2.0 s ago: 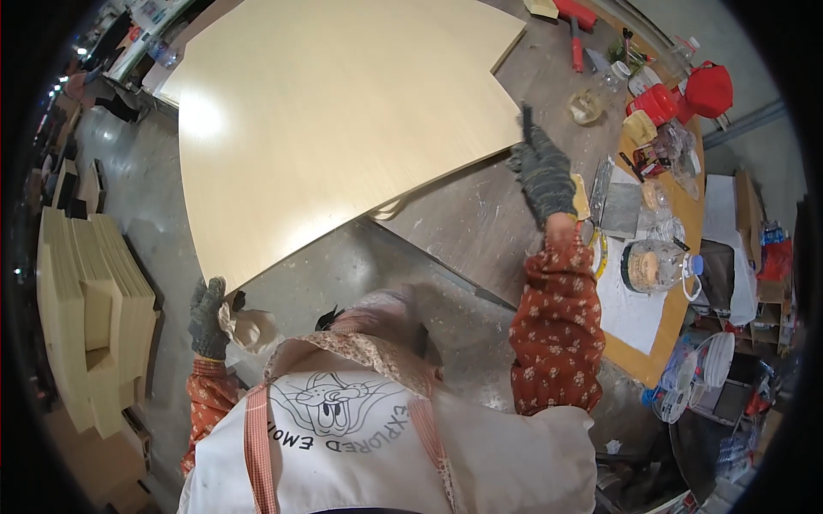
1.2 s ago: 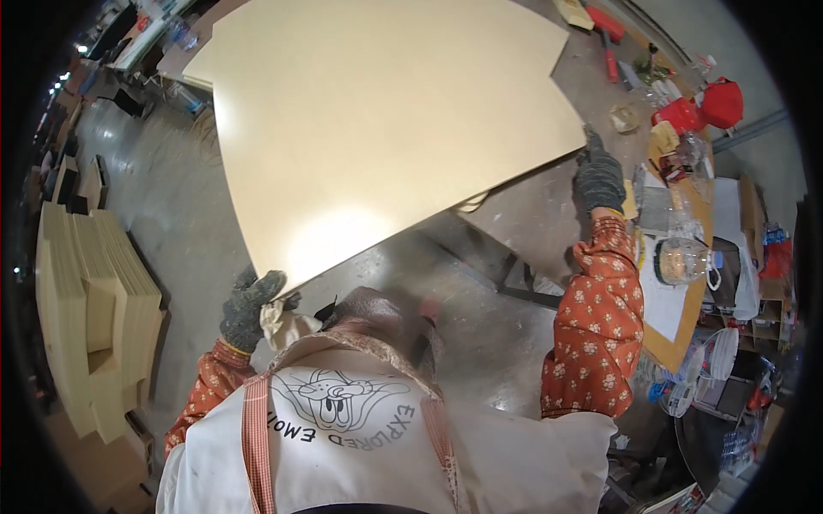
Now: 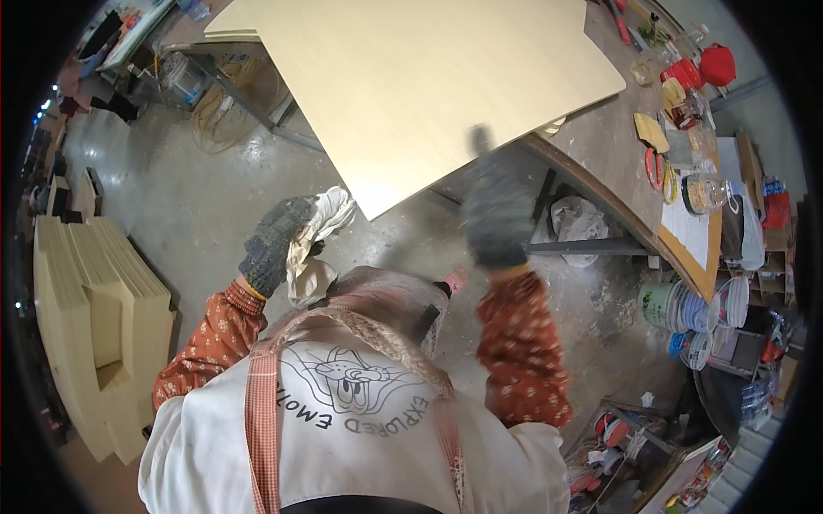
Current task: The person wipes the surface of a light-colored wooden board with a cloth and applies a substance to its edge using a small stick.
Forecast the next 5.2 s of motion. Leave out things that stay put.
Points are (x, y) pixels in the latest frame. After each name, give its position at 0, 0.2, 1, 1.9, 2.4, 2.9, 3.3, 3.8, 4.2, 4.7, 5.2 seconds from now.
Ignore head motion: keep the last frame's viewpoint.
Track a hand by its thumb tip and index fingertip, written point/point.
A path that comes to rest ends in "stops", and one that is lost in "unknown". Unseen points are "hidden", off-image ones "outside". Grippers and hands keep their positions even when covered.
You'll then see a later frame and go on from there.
white cloth: (319, 234) (312, 229) (299, 244) (295, 253) (298, 247) (310, 256) (321, 282) (358, 289) (358, 289) (354, 291) (350, 289)
thin black scraper blade: (480, 136) (365, 206) (444, 149) (480, 143) (414, 185) (393, 239) (333, 91) (320, 143) (324, 146) (342, 151) (341, 146)
left hand: (300, 223)/(312, 207) (305, 222)/(320, 198) (285, 231)/(296, 220) (285, 239)/(290, 227) (286, 232)/(296, 223) (302, 250)/(304, 229) (312, 279)/(305, 261) (351, 290)/(337, 280) (356, 293)/(341, 289) (351, 302)/(333, 282) (341, 301)/(322, 287)
right hand: (492, 183)/(496, 135) (395, 246)/(369, 202) (473, 178)/(455, 131) (461, 180)/(461, 141) (417, 213)/(418, 186) (422, 255)/(403, 240) (369, 87)/(330, 85) (353, 130)/(327, 134) (355, 145)/(327, 136) (369, 155)/(321, 146) (355, 142)/(331, 135)

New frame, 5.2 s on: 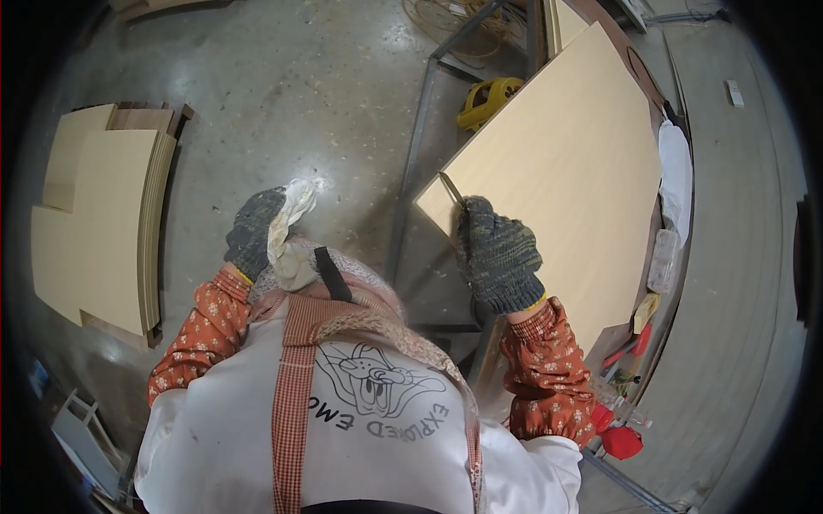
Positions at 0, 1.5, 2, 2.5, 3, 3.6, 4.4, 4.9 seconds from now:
light wooden board with notched corner: (566, 177) (566, 177) (566, 177) (566, 177) (566, 177) (566, 177) (558, 226) (551, 240)
white cloth: (291, 222) (306, 174) (349, 107) (352, 102) (500, 143) (369, 202) (353, 237) (382, 198)
thin black scraper blade: (451, 189) (499, 279) (409, 226) (432, 257) (397, 301) (527, 395) stops
gray sanding block: (540, 434) (540, 434) (540, 434) (540, 434) (540, 434) (540, 434) (550, 361) (552, 358)
left hand: (274, 218)/(279, 191) (305, 161)/(314, 147) (365, 90)/(376, 97) (363, 88)/(372, 95) (465, 150)/(494, 136) (339, 236)/(366, 233) (370, 196)/(387, 192) (453, 199)/(458, 180)
right hand: (467, 226)/(470, 196) (476, 294)/(507, 275) (379, 248)/(386, 235) (361, 239)/(373, 251) (372, 303)/(388, 301) (518, 415)/(531, 424) (531, 360)/(558, 359) (535, 341)/(563, 348)

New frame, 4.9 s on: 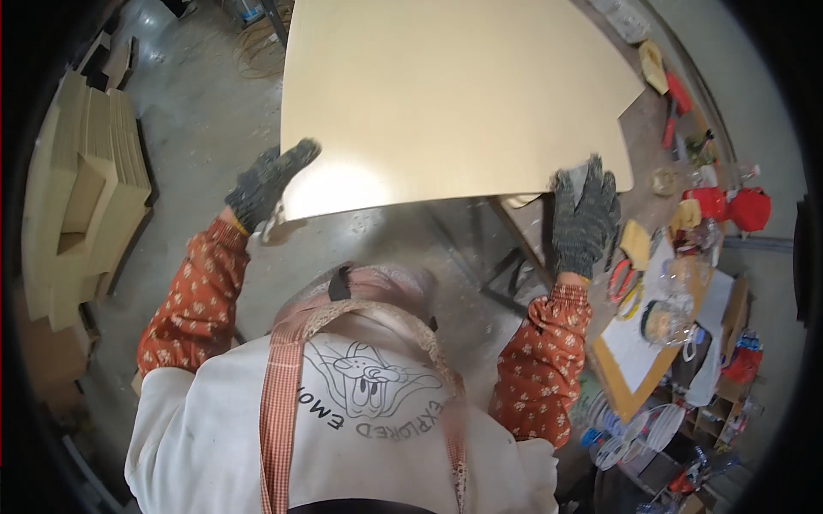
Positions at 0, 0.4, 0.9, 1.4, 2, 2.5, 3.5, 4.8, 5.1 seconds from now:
light wooden board with notched corner: (450, 90) (448, 95) (445, 92) (442, 92) (448, 72) (416, 45) (475, 42) outside outside
white cloth: (271, 225) (291, 228) (291, 224) (284, 222) (276, 227) (293, 200) (409, 166) (378, 150) (372, 162)
gray sanding block: (575, 180) (423, 181) (415, 176) (466, 167) (595, 167) (548, 39) outside (235, 111) (227, 183)
left hand: (313, 166)/(312, 150) (313, 156)/(324, 148) (317, 148)/(328, 156) (301, 179)/(316, 153) (281, 174)/(287, 152) (291, 150)/(299, 147) (396, 126)/(401, 118) (360, 97)/(356, 89) (351, 109)/(345, 98)
right hand: (550, 182)/(584, 160) (397, 214)/(427, 166) (389, 212)/(418, 167) (426, 191)/(438, 161) (571, 180)/(576, 163) (536, 42)/(545, 27) (298, 3)/outside (278, 127)/(240, 118) (275, 164)/(231, 178)

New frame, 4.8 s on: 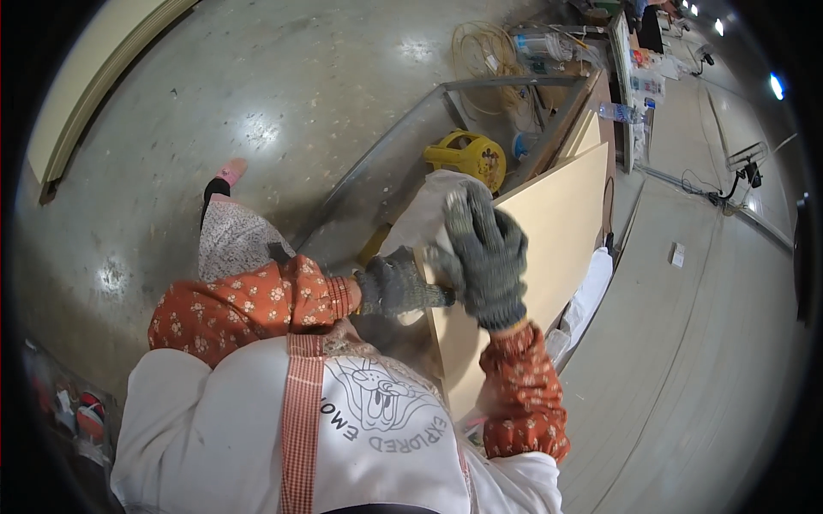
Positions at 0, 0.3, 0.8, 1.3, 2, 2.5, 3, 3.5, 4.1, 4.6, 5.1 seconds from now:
light wooden board with notched corner: (534, 251) (533, 252) (509, 283) (517, 269) (498, 277) stops
white cloth: (409, 315) (399, 315) (406, 318) (398, 323) (384, 215) (435, 229) (436, 299) (478, 361) (514, 348) (468, 440) (537, 330)
gray sanding block: (459, 209) (383, 229) (467, 189) (400, 245) (447, 373) (435, 413) (428, 446) (399, 476) (404, 470) (386, 463) (396, 464)
left hand: (454, 302)/(455, 274) (444, 297)/(446, 265) (451, 298)/(456, 259) (433, 315)/(449, 287) (395, 213)/(401, 197) (427, 218)/(442, 215) (403, 291)/(422, 284) (434, 374)/(455, 370) (489, 351)/(502, 351) (479, 437)/(478, 436) (523, 331)/(541, 329)
right hand: (433, 252)/(447, 206) (402, 271)/(388, 228) (453, 216)/(444, 182) (442, 246)/(427, 226) (411, 362)/(440, 358) (412, 391)/(435, 406) (408, 421)/(430, 435) (391, 465)/(400, 476) (391, 459)/(402, 463) (362, 458)/(375, 463) (373, 456)/(388, 461)

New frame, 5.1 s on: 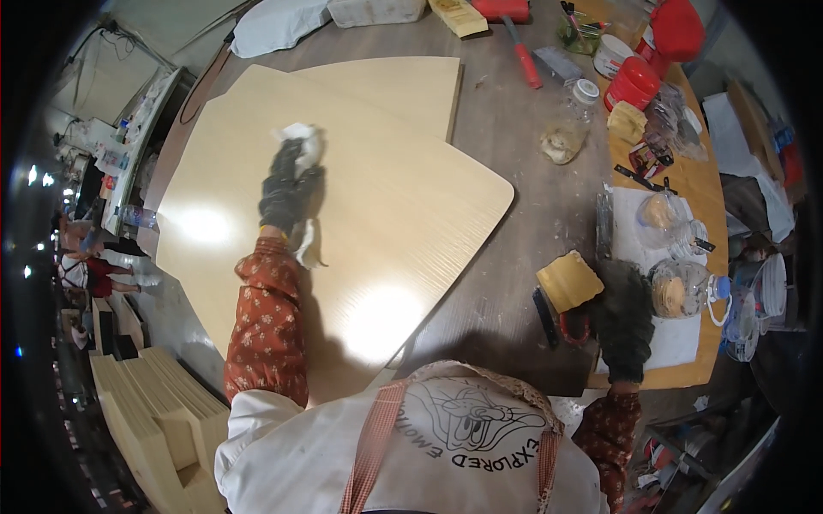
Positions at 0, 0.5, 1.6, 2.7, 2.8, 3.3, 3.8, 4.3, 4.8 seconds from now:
white cloth: (302, 152) (292, 178) (313, 159) (438, 155) (379, 116) (347, 156) (336, 172) stops
gray sanding block: (615, 274) (475, 210) (353, 132) (586, 191) stops
yellow sanding sponge: (568, 280) (568, 280) hidden (568, 272) (562, 261) (570, 246) (506, 226) (533, 206) (512, 228)
left hand: (317, 171)/(300, 144) (282, 187)/(272, 171) (310, 178)/(301, 157) (418, 164)/(425, 135) (371, 129)/(369, 98) (368, 201)/(357, 160) (365, 220)/(356, 184) stops
right hand: (609, 297)/(620, 266) (483, 250)/(486, 205) (363, 162)/(358, 134) (543, 291)/(542, 268) (545, 286)/(547, 258) (582, 249)/(592, 222) (494, 230)/(519, 203) (520, 215)/(527, 191) (519, 231)/(529, 203)

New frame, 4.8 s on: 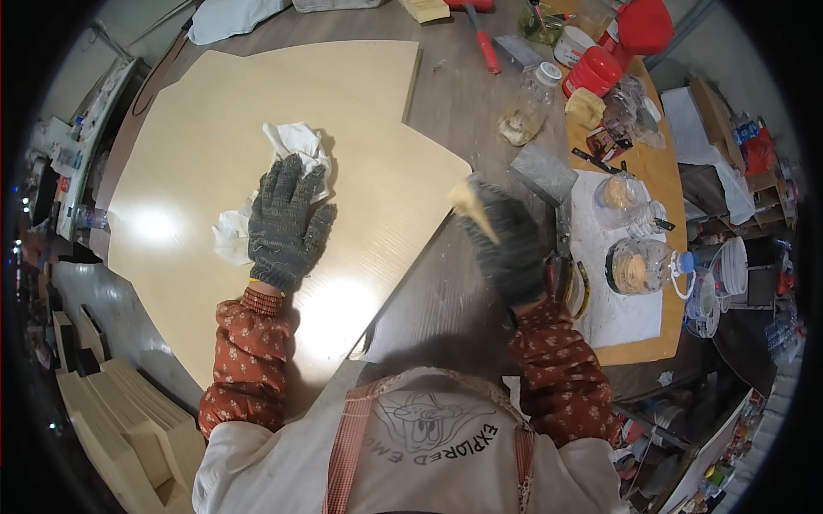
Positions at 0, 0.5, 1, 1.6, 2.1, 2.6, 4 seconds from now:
white cloth: (296, 154) (297, 154) (286, 196) stops
yellow sanding sponge: (472, 208) (499, 215) (500, 300) (554, 293) (481, 322) (513, 285) hidden
small putty applicator stick: (662, 224) (662, 224) (662, 224) (662, 224) (654, 221) (647, 216) (695, 218)
small clear plastic putty container: (620, 199) (620, 199) (620, 199) (620, 199) (620, 199) (620, 199) (642, 174)
left hand: (321, 205)/(314, 170) (327, 201)/(314, 162) (484, 312)/(512, 260) (551, 316)/(540, 279) (477, 348)/(456, 323) (510, 326)/(499, 275) (634, 194)/(651, 135)
right hand: (478, 212)/(489, 183) (506, 225)/(507, 206) (517, 265)/(504, 248) (699, 243)/(701, 227) (663, 218)/(666, 215) (656, 220)/(656, 208) (708, 232)/(696, 224)

